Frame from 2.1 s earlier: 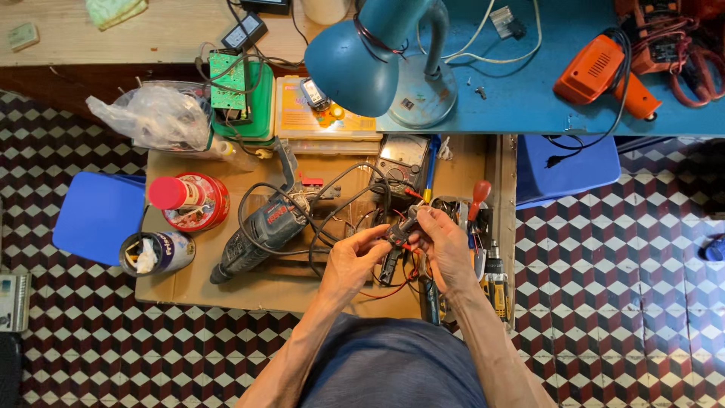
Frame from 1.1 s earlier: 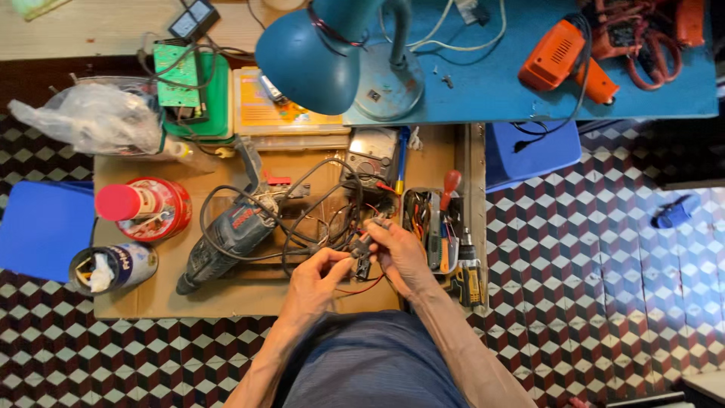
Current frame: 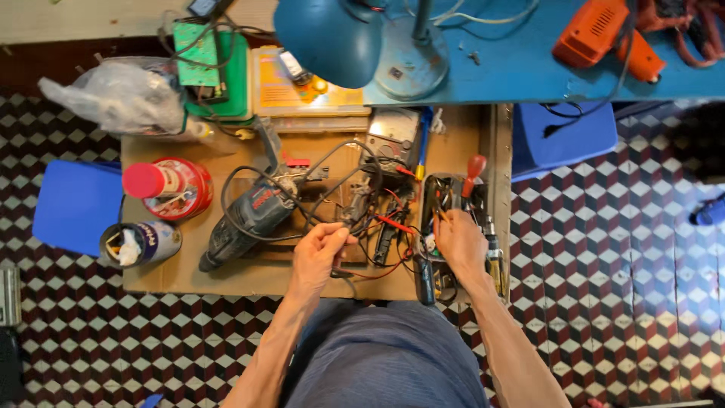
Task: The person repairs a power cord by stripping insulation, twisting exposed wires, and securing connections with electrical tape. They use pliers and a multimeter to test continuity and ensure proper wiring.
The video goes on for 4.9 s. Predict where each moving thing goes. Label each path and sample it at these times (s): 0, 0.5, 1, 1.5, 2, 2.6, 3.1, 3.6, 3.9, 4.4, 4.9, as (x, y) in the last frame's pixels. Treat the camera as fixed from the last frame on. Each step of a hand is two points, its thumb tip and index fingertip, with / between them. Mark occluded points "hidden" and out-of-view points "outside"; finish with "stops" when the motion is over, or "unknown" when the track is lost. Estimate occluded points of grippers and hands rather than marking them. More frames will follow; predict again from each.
black power cord: (308, 215) (296, 219) (295, 219) (294, 220) (301, 219) (290, 217) (286, 211) (286, 211) (286, 210) (293, 217) (296, 217)
black drill trigger switch: (358, 207) (369, 200) (366, 198) (367, 203) (369, 200) (357, 203) (344, 192) (346, 193) (345, 190) (356, 197) (363, 197)
orange-handled pliers: (441, 213) (401, 255) (385, 255) (391, 247) (436, 256) (432, 260) hidden hidden hidden (396, 244) (388, 239)
left hand: (340, 232)/(344, 230) (356, 223)/(358, 217) (355, 223)/(356, 218) (357, 225)/(358, 220) (349, 217)/(365, 221) (339, 218)/(357, 223) (327, 212)/(344, 219) (328, 212)/(345, 218) (327, 208)/(347, 214) (340, 212)/(355, 217) (345, 215)/(358, 219)
right hand: (441, 222)/(443, 220) (402, 248)/(390, 243) (379, 257)/(383, 266) (388, 254)/(386, 253) (435, 239)/(440, 239) (435, 254)/(440, 258) (430, 228)/(436, 224) (435, 226)/(433, 228) (433, 228)/(433, 228) (394, 250)/(397, 248) (382, 247)/(381, 232)

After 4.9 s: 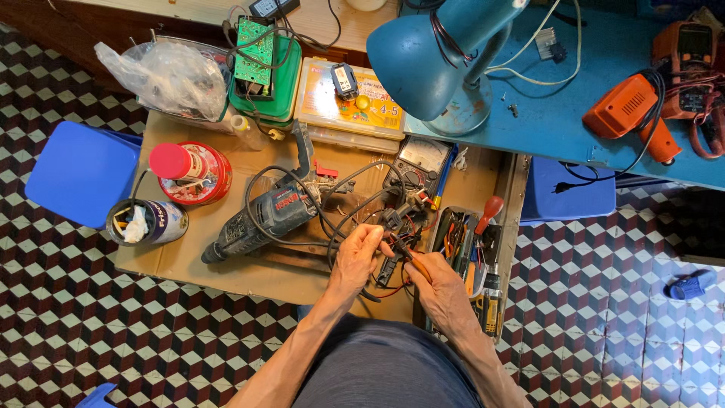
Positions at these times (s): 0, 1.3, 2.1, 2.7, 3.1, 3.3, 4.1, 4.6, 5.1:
black drill trigger switch: (397, 216) (405, 226) (414, 218) (419, 223) (432, 220) (438, 224) (444, 246) (446, 238) (443, 236)
orange-handled pliers: (415, 261) (418, 261) (422, 259) (421, 263) (430, 260) (430, 265) (434, 275) (436, 273) (431, 276)
left hand: (378, 230)/(387, 236) (394, 239)/(388, 236) (400, 233)/(399, 232) (405, 242)/(409, 218) (418, 250)/(422, 221) (421, 253)/(427, 225) (430, 262)/(433, 264) (428, 255)/(428, 247) (424, 253)/(429, 250)
right hand: (409, 268)/(408, 253) (410, 264)/(403, 270) (416, 256)/(403, 261) (410, 261)/(405, 269) (418, 258)/(409, 268) (418, 261)/(406, 273) (422, 271)/(425, 289) (428, 274)/(428, 283) (424, 281)/(425, 288)

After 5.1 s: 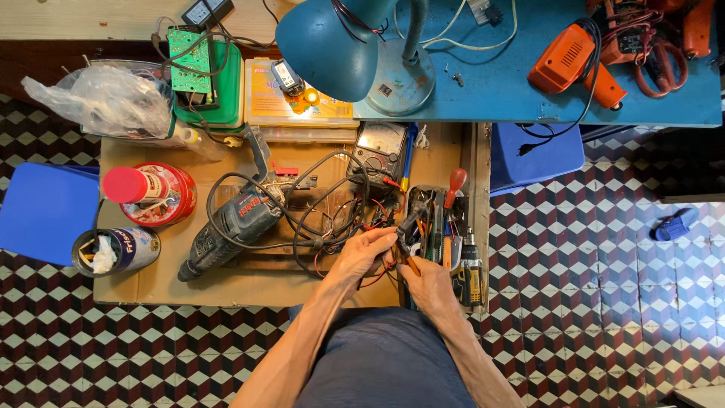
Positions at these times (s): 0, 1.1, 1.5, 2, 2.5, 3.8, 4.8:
left hand: (394, 238)/(401, 234) (397, 246)/(392, 255) (395, 251)/(397, 248) (398, 244)/(398, 239) (397, 242)/(398, 238) (384, 235)/(387, 230) (385, 240)/(386, 237)

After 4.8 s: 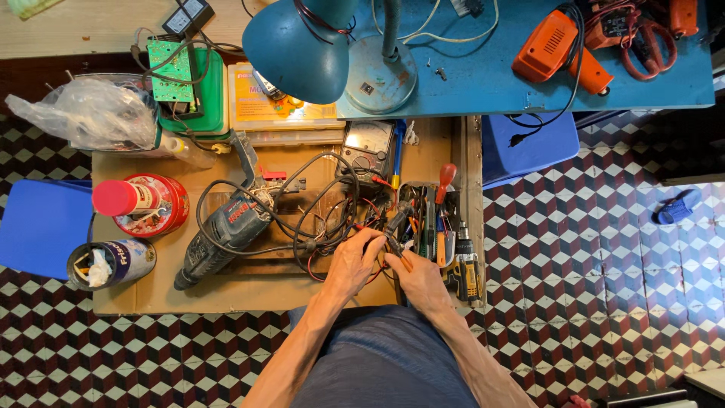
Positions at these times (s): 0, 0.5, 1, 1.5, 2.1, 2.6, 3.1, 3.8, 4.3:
black power cord: (297, 232) (297, 232) (293, 224) (268, 205) (261, 186) (265, 191) (266, 193) (265, 197) (266, 202)
orange-handled pliers: (400, 254) (413, 255) (417, 247) (421, 238) stops
left hand: (380, 238)/(381, 235) (340, 233)/(344, 225) (346, 246)/(346, 234) (335, 206)/(330, 203) (328, 176)/(322, 170) (334, 172)/(330, 165) (339, 172)/(335, 165) (340, 174)/(337, 170) (329, 199)/(328, 197)
right hand: (390, 258)/(397, 265) (409, 257)/(423, 260) (392, 247)/(392, 232) (346, 216)/(345, 202) (328, 178)/(331, 170) (340, 169)/(340, 170) (344, 168)/(342, 167) (347, 171)/(345, 168) (355, 188)/(351, 185)

